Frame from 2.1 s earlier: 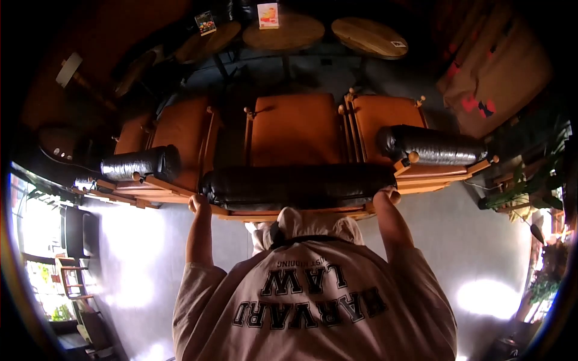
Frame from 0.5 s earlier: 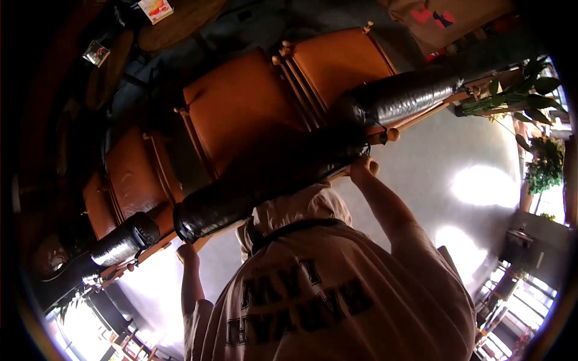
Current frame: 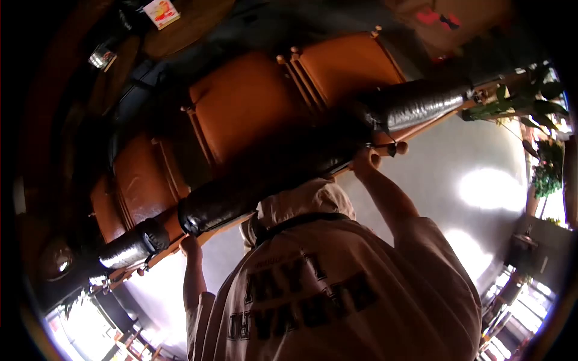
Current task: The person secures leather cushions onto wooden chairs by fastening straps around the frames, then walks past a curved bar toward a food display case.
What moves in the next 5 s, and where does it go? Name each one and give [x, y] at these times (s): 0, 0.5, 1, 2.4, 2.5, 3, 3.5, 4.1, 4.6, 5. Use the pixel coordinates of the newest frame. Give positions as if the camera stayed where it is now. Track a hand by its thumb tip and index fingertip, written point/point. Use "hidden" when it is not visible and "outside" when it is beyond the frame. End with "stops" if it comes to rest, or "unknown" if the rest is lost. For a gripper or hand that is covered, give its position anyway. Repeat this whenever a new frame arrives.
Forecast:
wooden armchair with orange leather seat and black bolster: [262, 140] [260, 135] [256, 133] [251, 140] [250, 138] [260, 142] [256, 148] [240, 157] [245, 150] [246, 152]
left hand: [192, 239]/[190, 236] [192, 238]/[190, 237] [192, 234]/[189, 234] [178, 235]/[177, 232] [175, 225]/[171, 221] [223, 169]/[226, 167] [218, 170]/[220, 165] [219, 162]/[221, 161] [220, 160]/[222, 159] [211, 167]/[210, 164]
right hand: [360, 164]/[361, 158] [363, 159]/[364, 154] [368, 166]/[368, 162] [359, 147]/[362, 140] [359, 148]/[362, 139] [395, 157]/[398, 153] [354, 155]/[358, 151] [222, 181]/[225, 172] [246, 185]/[245, 172] [218, 191]/[222, 184]

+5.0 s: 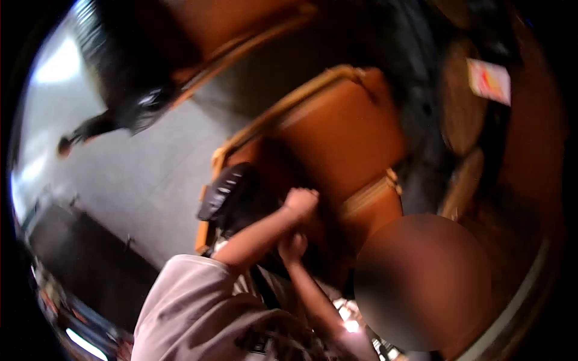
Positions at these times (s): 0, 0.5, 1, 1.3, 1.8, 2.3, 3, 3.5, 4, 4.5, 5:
wooden armchair with orange leather seat and black bolster: [303, 176] [329, 196] [333, 199] [335, 195] [265, 142] stops
wooden armchair with orange leather seat and black bolster: [176, 41] [176, 41] [176, 41] [176, 41] [176, 41] [176, 41] [176, 41] [153, 2] [156, 1] outside outside
left hand: [308, 205]/[309, 198] [309, 212]/[307, 209] [328, 268]/[336, 259] [325, 263]/[330, 256] [326, 268]/[328, 261] [195, 302]/[197, 295] [107, 250]/[108, 243] [37, 177]/[38, 169] unknown
right hand: [281, 229]/[287, 224] [334, 267]/[337, 264] [334, 267]/[340, 262] [338, 268]/[343, 265] [339, 269]/[341, 265] [324, 274]/[331, 269] [165, 270]/[156, 260] [73, 120]/[76, 112] [79, 134]/[78, 125] [80, 147]/[82, 137] [66, 147]/[64, 140]

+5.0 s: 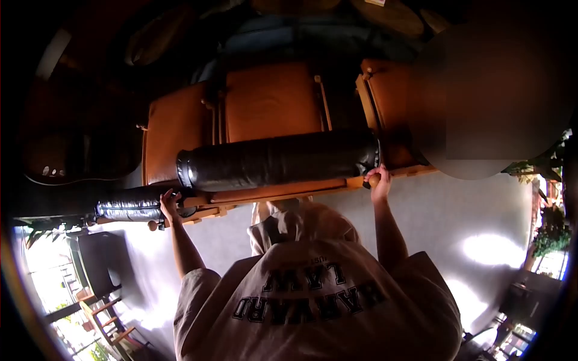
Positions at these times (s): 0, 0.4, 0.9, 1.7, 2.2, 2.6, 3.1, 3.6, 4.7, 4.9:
wooden armchair with orange leather seat and black bolster: [274, 135] [273, 134] [271, 137] [273, 143] [277, 146] [278, 146] [281, 154] [279, 145] [278, 135] [276, 138]
left hand: [164, 195]/[172, 190] [178, 194]/[173, 194] [165, 202]/[172, 203] [167, 214]/[174, 216] [170, 215]/[175, 216] [167, 213]/[173, 215] [177, 207]/[177, 209] [167, 200]/[171, 202] [163, 206]/[169, 206] [160, 206]/[167, 205]
right hand: [383, 166]/[374, 173] [381, 165]/[376, 171] [382, 169]/[378, 177] [385, 185]/[382, 193] [384, 186]/[381, 194] [388, 180]/[381, 194] [383, 178]/[380, 196] [386, 165]/[381, 180] [377, 170]/[377, 174] [376, 170]/[376, 174]

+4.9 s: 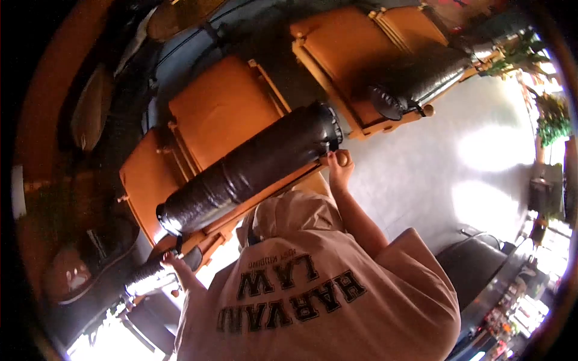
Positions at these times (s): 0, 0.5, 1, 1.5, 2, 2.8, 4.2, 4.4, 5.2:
wooden armchair with orange leather seat and black bolster: [239, 144] [210, 159] [197, 190] [255, 122] stops
wooden armchair with orange leather seat and black bolster: [155, 203] [155, 203] [155, 203] [155, 203] [155, 203] [155, 203] [162, 214] [162, 213] [159, 210]
left hand: [166, 263]/[172, 259] [165, 261]/[165, 255] [174, 264]/[168, 263] [205, 328]/[196, 326] [192, 324]/[189, 320] [141, 307]/[131, 304] [121, 303]/[122, 302] stops
right hand: [332, 152]/[334, 155] [338, 150]/[339, 144] [328, 151]/[351, 147] [218, 302]/[213, 290] [207, 303]/[205, 304] [169, 272]/[175, 269] [168, 282]/[166, 281] stops

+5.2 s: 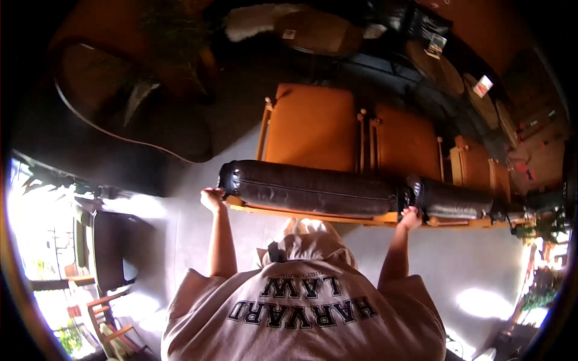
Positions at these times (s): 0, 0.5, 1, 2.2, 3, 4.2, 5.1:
left hand: [205, 189]/[211, 189] [273, 217]/[253, 201] [350, 308]/[367, 295] [387, 355]/[405, 353] outside unknown
right hand: [413, 208]/[411, 207] [361, 237]/[378, 227] [381, 306]/[368, 283] unknown

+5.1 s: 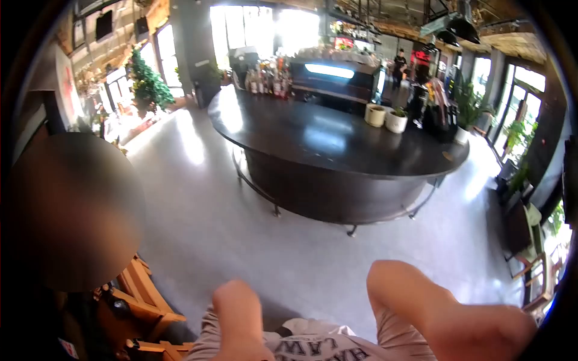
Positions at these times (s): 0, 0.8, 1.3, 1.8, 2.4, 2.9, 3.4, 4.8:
left hand: outside [265, 282]/[275, 269] [378, 206]/[387, 190] [438, 255]/[444, 250] [478, 228]/[479, 229] [504, 197]/[505, 197] [511, 186]/[512, 185] [489, 139]/[487, 136]

